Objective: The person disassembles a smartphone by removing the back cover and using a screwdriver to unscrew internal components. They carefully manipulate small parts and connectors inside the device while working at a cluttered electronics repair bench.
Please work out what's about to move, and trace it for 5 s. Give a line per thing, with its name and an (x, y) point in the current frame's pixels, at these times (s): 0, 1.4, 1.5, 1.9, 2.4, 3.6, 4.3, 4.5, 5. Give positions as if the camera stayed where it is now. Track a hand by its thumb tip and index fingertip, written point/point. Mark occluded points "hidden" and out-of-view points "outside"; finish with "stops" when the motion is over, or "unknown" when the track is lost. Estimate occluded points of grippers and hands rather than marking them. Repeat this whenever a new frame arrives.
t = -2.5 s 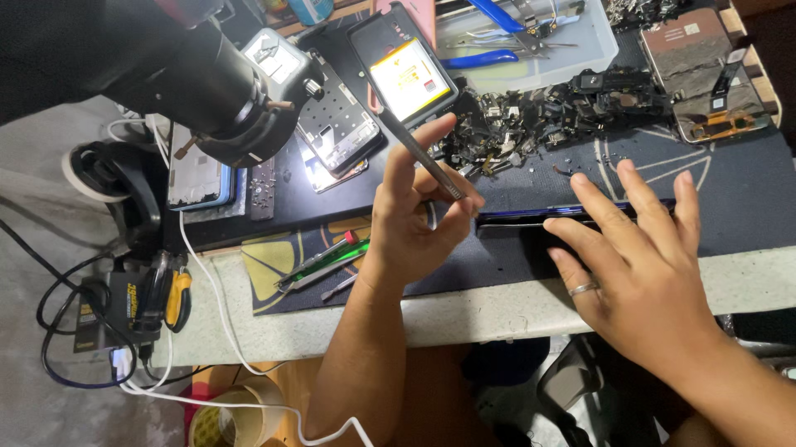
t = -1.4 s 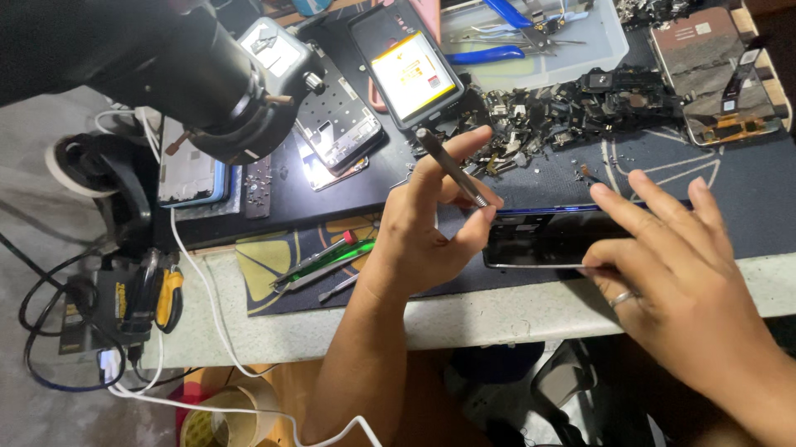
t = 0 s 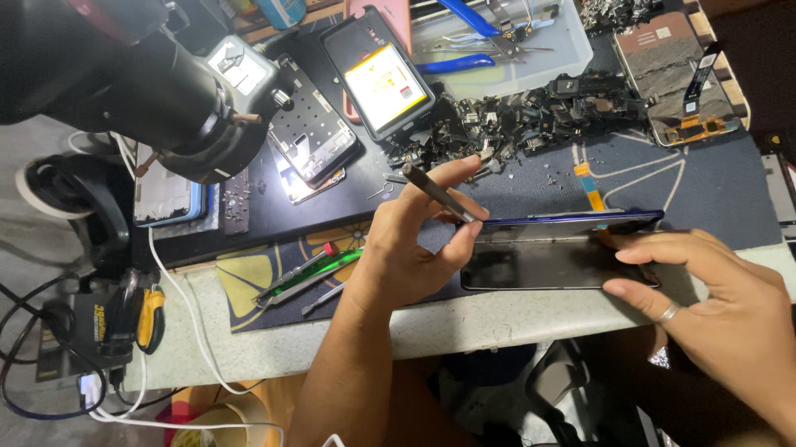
blue-edged phone frame: (566, 225) (560, 218) (560, 218) (562, 219) (560, 218) (553, 213) (538, 188) stops
phone display panel with orange ribbon cable: (557, 263) (552, 282) (552, 283) (553, 284) (552, 287) (528, 280) stops
metal precision knife with ribbed handle: (442, 195) (432, 182) (430, 182) (431, 177) (434, 178) (428, 173) (392, 139) stops
left hand: (472, 222)/(466, 165) (470, 213)/(459, 148) (468, 213)/(457, 148) (468, 212)/(457, 146) (469, 212)/(459, 148) (462, 205)/(448, 140) (441, 174)/(401, 116) stops
right hand: (618, 289)/(631, 256) (617, 309)/(608, 284) (613, 313)/(600, 285) (616, 328)/(586, 296) (593, 252)/(613, 228) (634, 218)/(650, 193) (618, 184)/(623, 177) (621, 171)/(627, 171) (618, 167)/(628, 169)

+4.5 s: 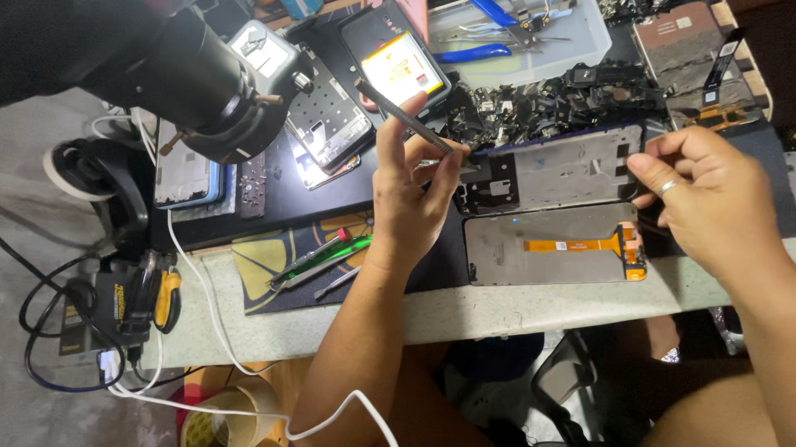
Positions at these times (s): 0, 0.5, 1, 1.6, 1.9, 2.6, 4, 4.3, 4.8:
blue-edged phone frame: (551, 171) (550, 171) (559, 158) (587, 112) (531, 148) (565, 205) (581, 203) (576, 199) (601, 141)
metal precision knife with ribbed handle: (409, 120) (410, 121) (405, 126) (407, 123) (421, 126) (458, 156) (509, 207) (503, 205) (478, 209)
left hand: (457, 154)/(418, 99) (461, 156)/(419, 99) (458, 154)/(415, 101) (438, 148)/(444, 138) (456, 141)/(462, 157) (487, 176)/(480, 137) (492, 211)/(524, 164) (487, 209)/(521, 159) (513, 215)/(492, 215)
right hand: (636, 161)/(641, 162) (633, 158)/(642, 160) (647, 146)/(661, 148) (681, 142)/(668, 147) (613, 199)/(606, 201) (599, 220)/(585, 194) (615, 217)/(600, 195) (611, 219)/(601, 196) (628, 178)/(630, 144)

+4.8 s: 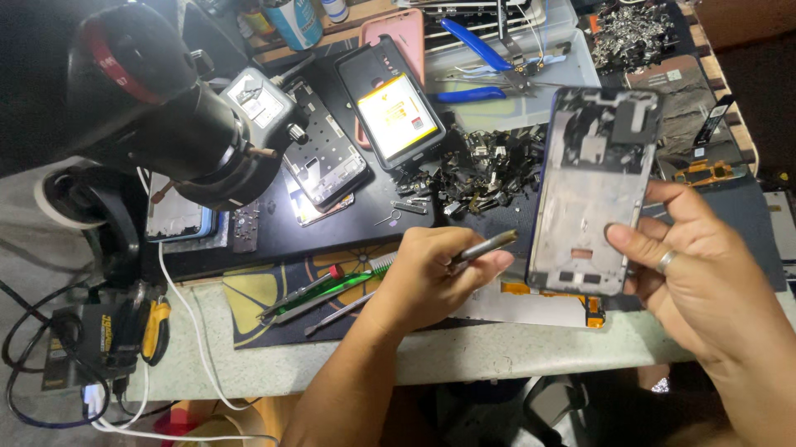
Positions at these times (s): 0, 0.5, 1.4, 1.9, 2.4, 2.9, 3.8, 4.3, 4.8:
blue-edged phone frame: (592, 190) (537, 168) (582, 165) (574, 152) (561, 147) (556, 144) (521, 199) (465, 189) (466, 190)
metal precision knife with ribbed handle: (470, 253) (451, 200) (463, 264) (501, 317) (503, 317) (506, 315) (392, 227) (364, 194) (365, 198)
left hand: (504, 263)/(483, 260) (484, 233)/(485, 186) (463, 233)/(463, 217) (494, 250)/(489, 264) (495, 248)/(486, 268) (494, 252)/(490, 261) (454, 208)/(425, 161) (423, 195)/(400, 165) (427, 195)/(402, 164)
right hand: (617, 229)/(620, 195) (563, 206)/(565, 169) (750, 161)/(589, 136) (740, 134)/(600, 89) (568, 199)/(550, 143) (541, 207)/(557, 140) (539, 264)/(523, 182) (557, 233)/(547, 173) (557, 214)/(548, 198)

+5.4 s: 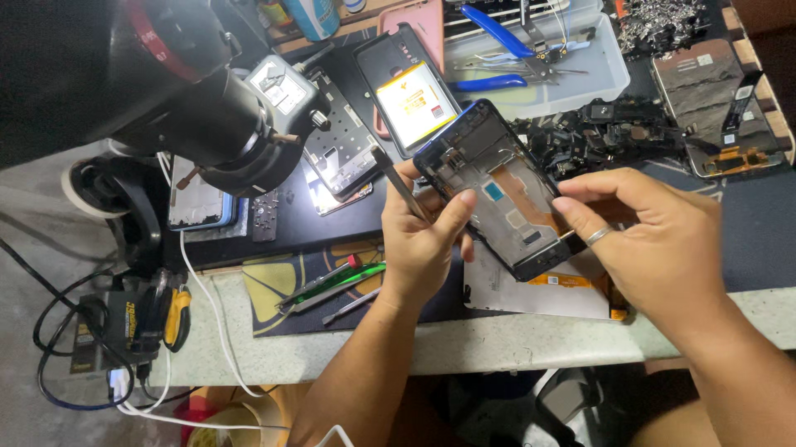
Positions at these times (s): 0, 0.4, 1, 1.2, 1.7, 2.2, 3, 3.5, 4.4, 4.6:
blue-edged phone frame: (504, 191) (512, 205) (524, 219) (533, 221) (545, 241) (553, 249) (565, 257) (548, 242) (557, 251) (560, 253)
metal precision knife with ribbed handle: (403, 191) (426, 197) (429, 186) (432, 186) (441, 188) (442, 185) (448, 192) (441, 194) (451, 193) (452, 195)
left hand: (468, 196)/(441, 161) (489, 207)/(465, 167) (490, 209)/(472, 170) (494, 212)/(477, 175) (501, 216)/(498, 181) (486, 202)/(496, 187) (498, 210)/(507, 202) (496, 215)/(495, 219) (506, 245)/(507, 203) (506, 245)/(507, 200)
right hand: (562, 202)/(567, 177) (551, 194)/(563, 183) (561, 191)/(566, 182) (577, 191)/(569, 177) (586, 199)/(575, 196) (591, 202)/(585, 207) (597, 213)/(588, 219) (594, 221)/(582, 224) (599, 221)/(592, 230) (600, 220)/(593, 228)

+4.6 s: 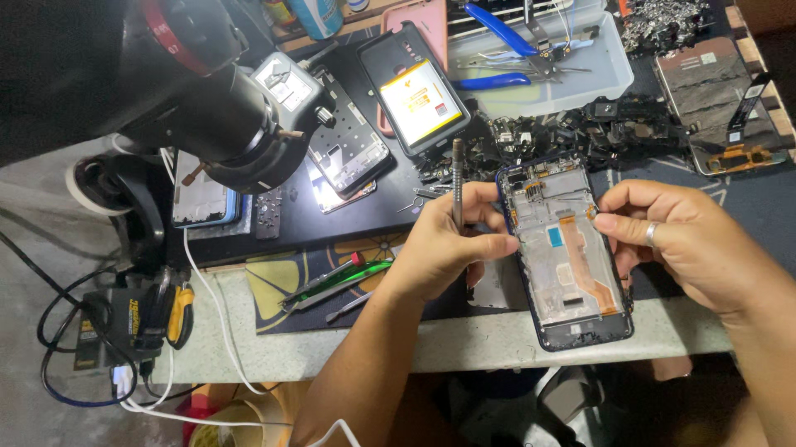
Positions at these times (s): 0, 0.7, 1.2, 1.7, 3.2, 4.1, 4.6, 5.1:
blue-edged phone frame: (563, 252) (557, 234) (575, 193) (684, 130) (696, 115) (671, 127) (636, 132) (633, 133)
phone display panel with orange ribbon cable: (504, 283) (504, 283) (504, 283) (504, 283) (436, 220) (318, 246) (226, 362) (262, 358)
metal precision knife with ribbed handle: (456, 194) (453, 189) (486, 210) (455, 193) (358, 260) (256, 315) outside (242, 445)
left hand: (510, 244)/(510, 200) (511, 220)/(516, 184) (533, 272)/(536, 199) (497, 211)/(498, 194) (393, 273)/(398, 246) (277, 304)/(275, 280) (212, 428)/(193, 408) (263, 422)/(246, 397)
right hand: (604, 220)/(597, 228) (602, 200)/(591, 202) (625, 173)/(608, 177) (687, 153)/(711, 110) (726, 128)/(705, 90) (698, 155)/(681, 137) (657, 152)/(635, 137) (675, 151)/(650, 141)

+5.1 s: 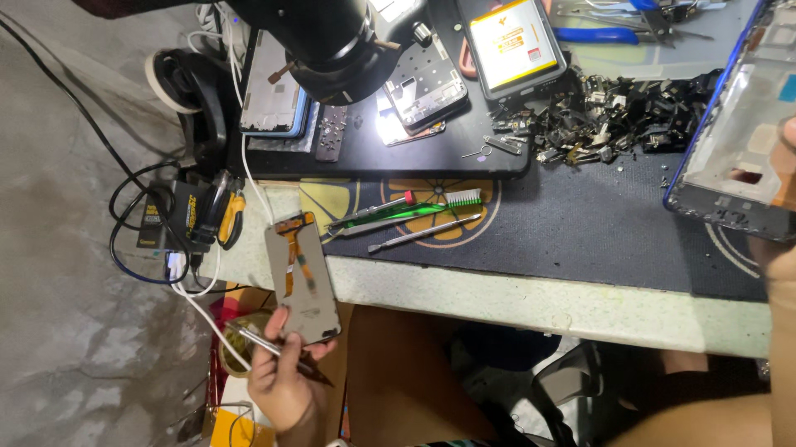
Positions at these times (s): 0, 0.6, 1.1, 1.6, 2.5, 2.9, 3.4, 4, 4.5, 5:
blue-edged phone frame: (749, 118) (752, 120) (750, 122) (681, 173) (623, 259) (623, 257) (610, 281) (604, 297) (612, 297) (614, 294)
phone display panel with orange ribbon cable: (302, 278) (295, 263) (291, 254) stops
metal precision knife with ribbed handle: (276, 350) (301, 333) (299, 300) (338, 277) (430, 221) stops
thin double-ended metal pry tool: (423, 233) (423, 233) (423, 233) (431, 232) (422, 240) (402, 261) (471, 269) (484, 289) (494, 290) (489, 299)
left hand: (294, 337)/(281, 311) (320, 318)/(292, 293) (334, 296)/(311, 276) (422, 255)/(438, 223) (390, 262)/(402, 240) (395, 273)/(407, 262) (514, 276)/(512, 265) (532, 284)/(521, 279) (550, 282)/(535, 279) (543, 289)/(536, 283)
right hand: outside/(764, 132) (789, 148)/(763, 133) (784, 149)/(757, 128) (683, 199)/(730, 151) (640, 281)/(695, 279) (629, 359)/(611, 247) (575, 375)/(600, 264) (586, 361)/(588, 259) (589, 346)/(591, 258) (608, 338)/(596, 263)

